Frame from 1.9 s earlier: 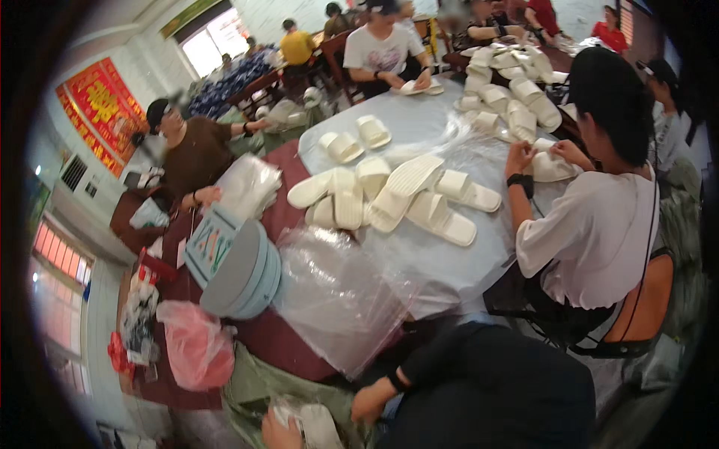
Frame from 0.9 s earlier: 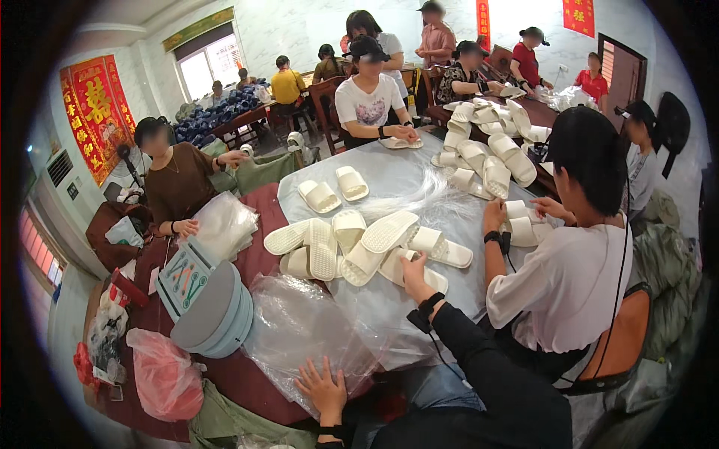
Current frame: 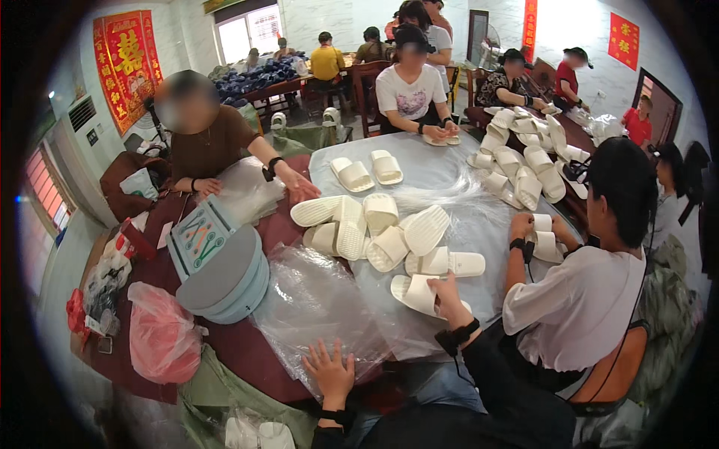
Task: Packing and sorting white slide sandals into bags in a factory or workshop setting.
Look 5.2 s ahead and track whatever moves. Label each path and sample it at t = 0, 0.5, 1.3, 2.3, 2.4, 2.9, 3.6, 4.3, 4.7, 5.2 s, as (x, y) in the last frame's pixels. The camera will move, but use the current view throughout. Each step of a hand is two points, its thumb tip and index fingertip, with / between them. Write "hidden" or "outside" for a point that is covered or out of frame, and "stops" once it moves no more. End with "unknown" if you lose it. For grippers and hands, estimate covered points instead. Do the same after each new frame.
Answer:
pair of white slide sandals: (436, 281) (435, 296) (410, 330) (407, 352) (408, 351) (408, 365) (406, 327) (372, 322) (367, 317) (361, 319)
clear plastic bag: (317, 314) (317, 314) (317, 314) (317, 314) (330, 305) (335, 309) (330, 312) (335, 316) (338, 311) (335, 309)
left hand: (350, 357)/(337, 341) (367, 352)/(353, 335) (364, 366)/(353, 351) (344, 372)/(344, 346) (341, 366)/(343, 347) (338, 344)/(337, 336) (373, 356)/(368, 339) (362, 358)/(339, 345) (369, 357)/(339, 340) (361, 358)/(337, 342)
right hand: (429, 278)/(447, 265) (437, 283)/(431, 284) (417, 311)/(412, 316) (413, 329)/(404, 337) (414, 329)/(404, 336) (407, 345)/(401, 353) (403, 328)/(395, 331) (377, 317)/(360, 316) (359, 308)/(347, 309) (393, 364)/(377, 342)

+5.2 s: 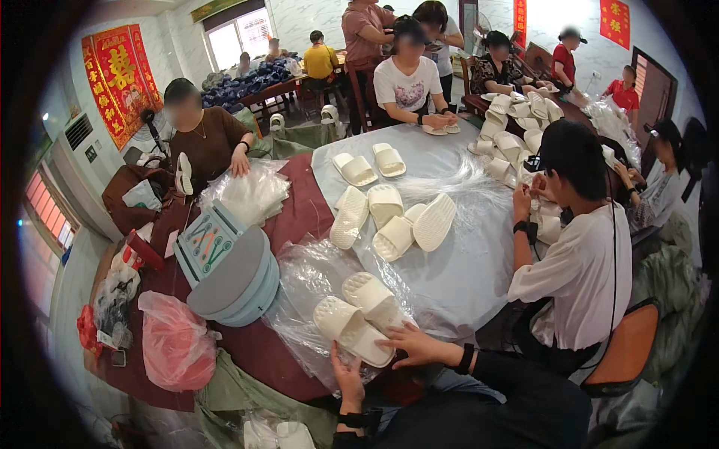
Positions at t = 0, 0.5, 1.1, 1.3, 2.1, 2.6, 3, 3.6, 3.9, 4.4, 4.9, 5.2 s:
pair of white slide sandals: (363, 319) (349, 309) (350, 313) (350, 311) (349, 309) (349, 307) (349, 302) (345, 296) (348, 294) (348, 294) (359, 329) (358, 321)
clear plastic bag: (337, 309) (339, 304) (342, 308) (342, 308) (343, 309) (344, 307) (344, 306) (342, 307) (345, 309) (346, 308) (361, 334) (370, 329)
left hand: (361, 358)/(337, 341) (354, 357)/(336, 341) (350, 357)/(334, 343) (352, 356)/(334, 342) (353, 356)/(334, 342) (353, 356)/(334, 342) (352, 353)/(341, 341) (354, 356)/(348, 343) (355, 355)/(347, 340) (363, 354)/(357, 338) (391, 369)/(391, 352) (325, 402)/(308, 386)
right hand: (394, 364)/(378, 341) (360, 351)/(350, 328) (392, 349)/(383, 324) (390, 349)/(383, 324) (384, 345)/(382, 321) (382, 339)/(382, 318) (363, 348)/(350, 332) (365, 329)/(357, 317) (402, 329)/(388, 312) (394, 324)/(393, 306) (392, 352)/(396, 311) (397, 320)/(387, 306)

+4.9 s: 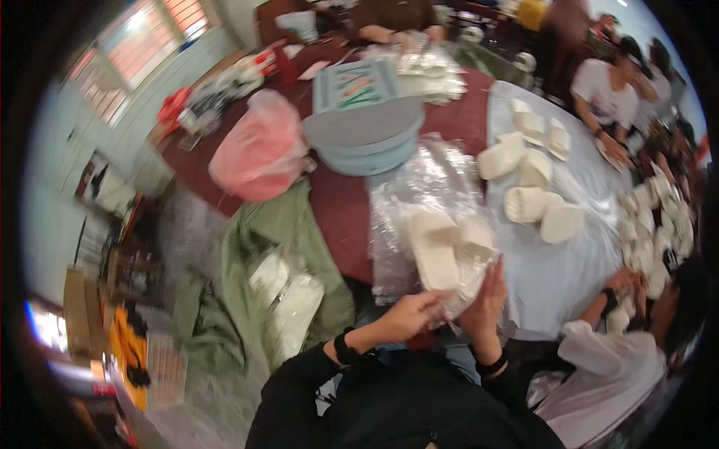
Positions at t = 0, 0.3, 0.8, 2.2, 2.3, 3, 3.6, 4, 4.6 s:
pair of white slide sandals: (452, 253) (447, 244) (351, 226) (278, 289) (279, 289) (248, 272) stops
clear plastic bag: (447, 258) (447, 259) (372, 234) (288, 306) (288, 305) (255, 280) (261, 285) (255, 281) (255, 281)
left hand: (440, 308)/(451, 293) (362, 291)/(360, 267) (258, 298)/(247, 295) (261, 305)/(247, 284) (260, 302)/(248, 282) (226, 250)/(219, 241) (245, 261)/(239, 244) (409, 267)/(425, 240) (405, 261)/(414, 246)
right hand: (452, 295)/(491, 263) (470, 270)/(473, 252) (372, 259)/(364, 232) (380, 288)/(377, 262) (392, 283)/(392, 258) (430, 270)/(445, 248) (435, 266)/(442, 251) (442, 265)/(441, 254) (473, 266)/(480, 253)

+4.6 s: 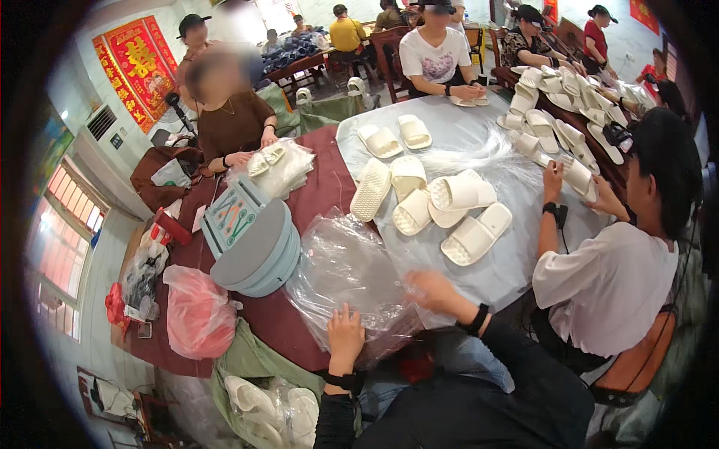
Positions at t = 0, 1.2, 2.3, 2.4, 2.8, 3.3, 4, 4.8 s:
pair of white slide sandals: (470, 213) (474, 216) (475, 213) (477, 211) (472, 213) (469, 212) (475, 225) (470, 228)
left hand: (361, 325)/(359, 309) outside outside outside outside outside (356, 442)/(362, 439) outside
right hand: (415, 290)/(413, 276) (484, 210)/(485, 202) (480, 215)/(482, 207) (477, 214)/(480, 207) (474, 213)/(477, 206) (471, 213)/(474, 204) (472, 227)/(475, 215) (466, 230)/(469, 217)

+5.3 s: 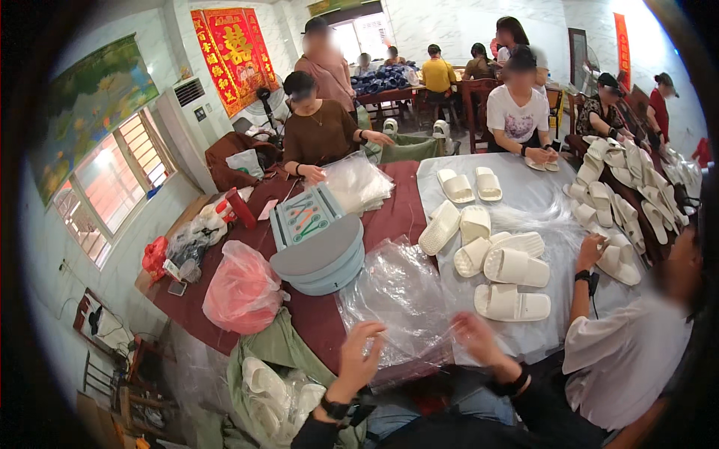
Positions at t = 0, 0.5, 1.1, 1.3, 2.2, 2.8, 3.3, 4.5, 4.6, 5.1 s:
pair of white slide sandals: (515, 286) (515, 286) (511, 285) (515, 288) (492, 301) (490, 310) (491, 313) (455, 344) (453, 351) (447, 355)
left hand: (377, 336)/(378, 330) (401, 315)/(408, 317) (412, 351)/(403, 333) (419, 351)/(412, 332) (414, 344)/(404, 329) (423, 341)/(420, 316) (414, 344)/(410, 328) (381, 350)/(381, 334) (382, 347)/(382, 331) (388, 332)/(385, 318)
right hand: (458, 337)/(457, 318) (383, 398)/(379, 380) (506, 290)/(522, 277) (517, 288)/(531, 273) (500, 294)/(497, 293) (485, 308)/(487, 297) (483, 314)/(491, 300) (466, 327)/(455, 330) (460, 335)/(450, 340) (443, 338)/(435, 344)

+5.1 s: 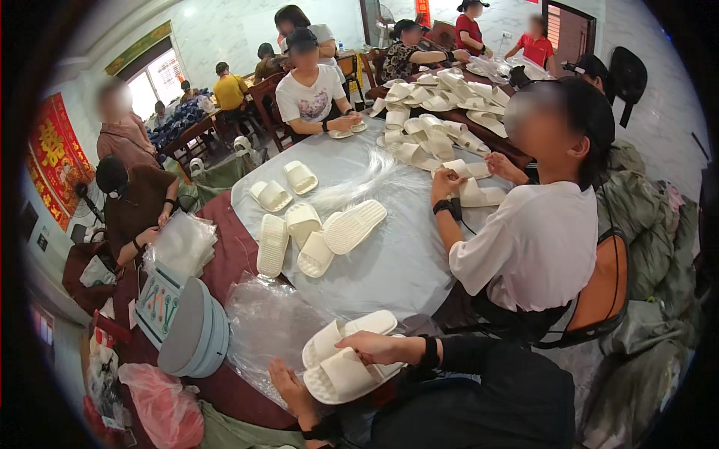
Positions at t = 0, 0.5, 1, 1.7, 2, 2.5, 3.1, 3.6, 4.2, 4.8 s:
pair of white slide sandals: (352, 358) (339, 334) (327, 334) (317, 340) (326, 350) (318, 343) (310, 341) (305, 336) (305, 335) (300, 330)
clear plastic bag: (277, 335) (280, 338) (278, 340) (287, 333) (288, 337) (288, 338) (288, 337) (289, 338) (290, 339) (295, 340)
left hand: (291, 370)/(279, 359) (305, 369)/(293, 355) (332, 367)/(317, 354) (307, 370)/(304, 362) (303, 371)/(306, 360) (309, 368)/(311, 359) (312, 371)/(311, 362) (322, 371)/(316, 362) (317, 372)/(313, 361) (314, 369)/(319, 367)
right hand: (337, 346)/(336, 354) (318, 336)/(319, 331) (322, 334)/(318, 325) (324, 347)/(308, 346) (312, 351)/(300, 348) (317, 362)/(310, 341) (339, 375)/(320, 362) (329, 363)/(312, 350) (358, 356)/(329, 336) (354, 347)/(333, 327)

